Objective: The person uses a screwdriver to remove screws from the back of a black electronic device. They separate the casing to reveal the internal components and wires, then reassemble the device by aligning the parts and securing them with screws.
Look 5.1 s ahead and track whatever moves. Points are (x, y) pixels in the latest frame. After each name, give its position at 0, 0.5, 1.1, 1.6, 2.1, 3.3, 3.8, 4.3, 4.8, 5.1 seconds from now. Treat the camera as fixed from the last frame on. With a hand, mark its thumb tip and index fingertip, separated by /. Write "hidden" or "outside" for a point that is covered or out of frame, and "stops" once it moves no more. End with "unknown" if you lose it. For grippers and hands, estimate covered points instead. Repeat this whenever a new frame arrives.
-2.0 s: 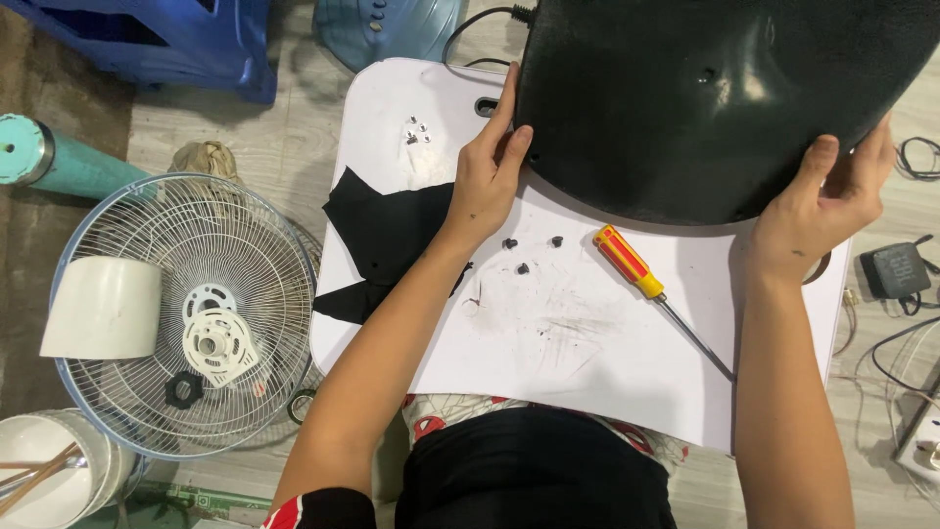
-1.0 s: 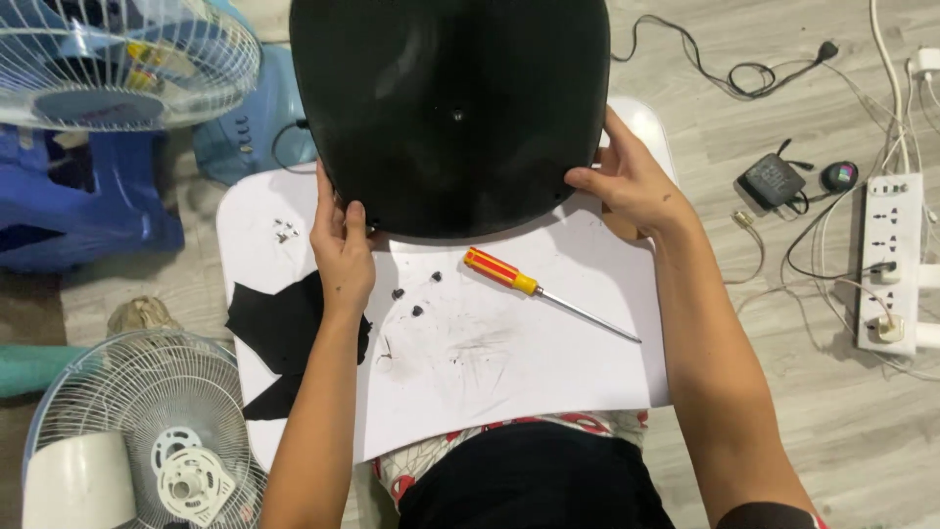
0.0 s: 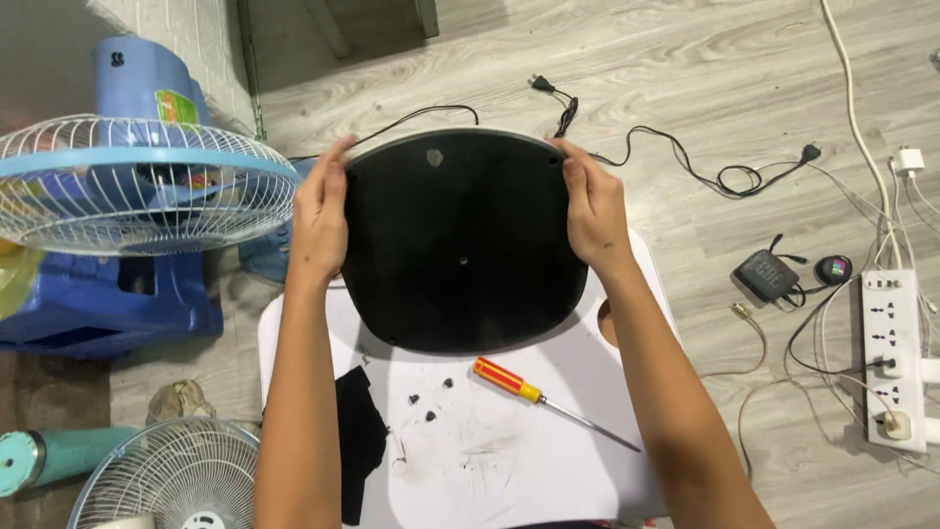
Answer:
black plastic device casing: (463, 242) (466, 241) (459, 244) (467, 222) stops
red and yellow screwdriver: (535, 395) (535, 395) (535, 395) (535, 395) (535, 395) (659, 422) (659, 423) (619, 378) (611, 378) (612, 374)
black cloth: (352, 433) (352, 433) (352, 433) (352, 433) (352, 433) (352, 433) (352, 433) (352, 433) (352, 433) (294, 456)
small silver screw: hidden hidden hidden (349, 341) (346, 349) (515, 446) (513, 441) (495, 429) (499, 422) (502, 422)
left hand: (338, 171)/(354, 144) (354, 169)/(375, 154) (315, 195)/(333, 163) (274, 362)/(277, 346) (345, 365)/(345, 356) (509, 454)/(512, 438) (509, 449)/(512, 436) (500, 439)/(499, 414) (376, 419)/(359, 396) (306, 447)/(303, 428)
right hand: (571, 160)/(545, 140) (568, 162)/(544, 141) (560, 170)/(549, 134) (570, 182)/(576, 135) (539, 391)/(540, 354) (611, 433)/(624, 418) (606, 431)/(621, 415) (580, 397)/(595, 374) (580, 389)/(591, 366) (581, 385)/(592, 362)

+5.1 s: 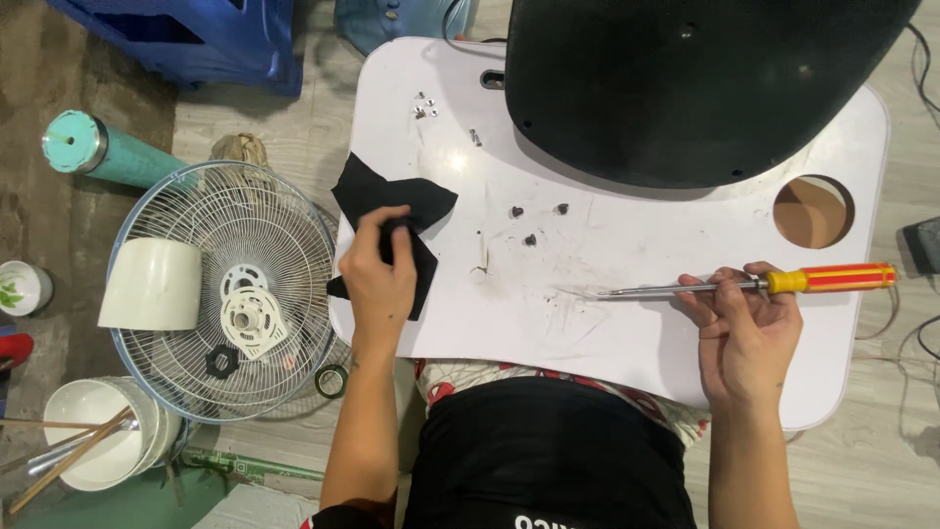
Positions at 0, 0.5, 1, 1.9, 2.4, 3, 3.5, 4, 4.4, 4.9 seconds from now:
black plastic device casing: (698, 29) (698, 29) (698, 29) (700, 23) (696, 19) (690, 14) (701, 34) (699, 54) stops
red and yellow screwdriver: (774, 282) (770, 276) (762, 274) (741, 278) (744, 284) (746, 278) stops
black cloth: (391, 235) (390, 215) (413, 215) (423, 212) (423, 212) (423, 212) (423, 212) (389, 243) (173, 158) (380, 237)
small silver screw: (604, 295) (602, 289) (595, 286) (590, 332) (591, 334) (590, 328) (595, 327) (594, 322) stops
left hand: (399, 235)/(402, 213) (372, 220)/(363, 203) (406, 209)/(384, 178) (569, 39)/(512, 7) unknown
right hand: (733, 281)/(752, 262) (729, 276)/(750, 257) (718, 277)/(745, 257) (702, 293)/(718, 263) (700, 296)/(726, 266) (701, 292)/(726, 261) (710, 286)/(732, 260) (709, 280)/(730, 254) stops

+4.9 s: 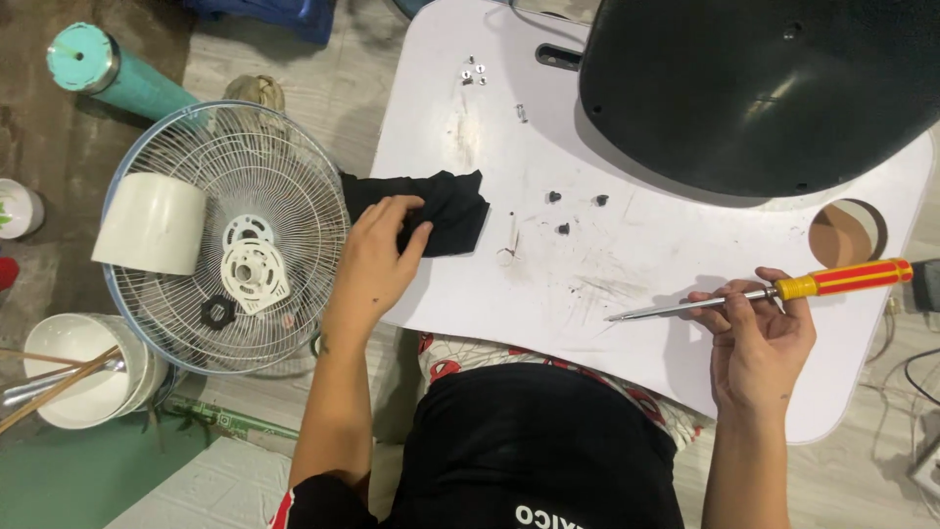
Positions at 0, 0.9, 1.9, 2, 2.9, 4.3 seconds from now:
red and yellow screwdriver: (786, 289) (790, 277) (794, 286) (796, 285) (767, 284) outside
black cloth: (419, 213) (470, 201) stops
small black rubber foot: (562, 228) (562, 228) (576, 165) (579, 175) (607, 242) (607, 242)
small silver screw: (613, 317) (620, 307) (620, 314) (620, 314) (613, 320) (853, 214)
left hand: (424, 228)/(420, 206) (448, 202)/(444, 178) (557, 163)/(565, 162) (560, 176)/(568, 171) (613, 305)/(626, 295) (738, 237)/(762, 223)
right hand: (740, 291)/(764, 269) (743, 280)/(773, 257) (742, 290)/(774, 264) (742, 290)/(774, 264) (734, 294)/(738, 265) outside

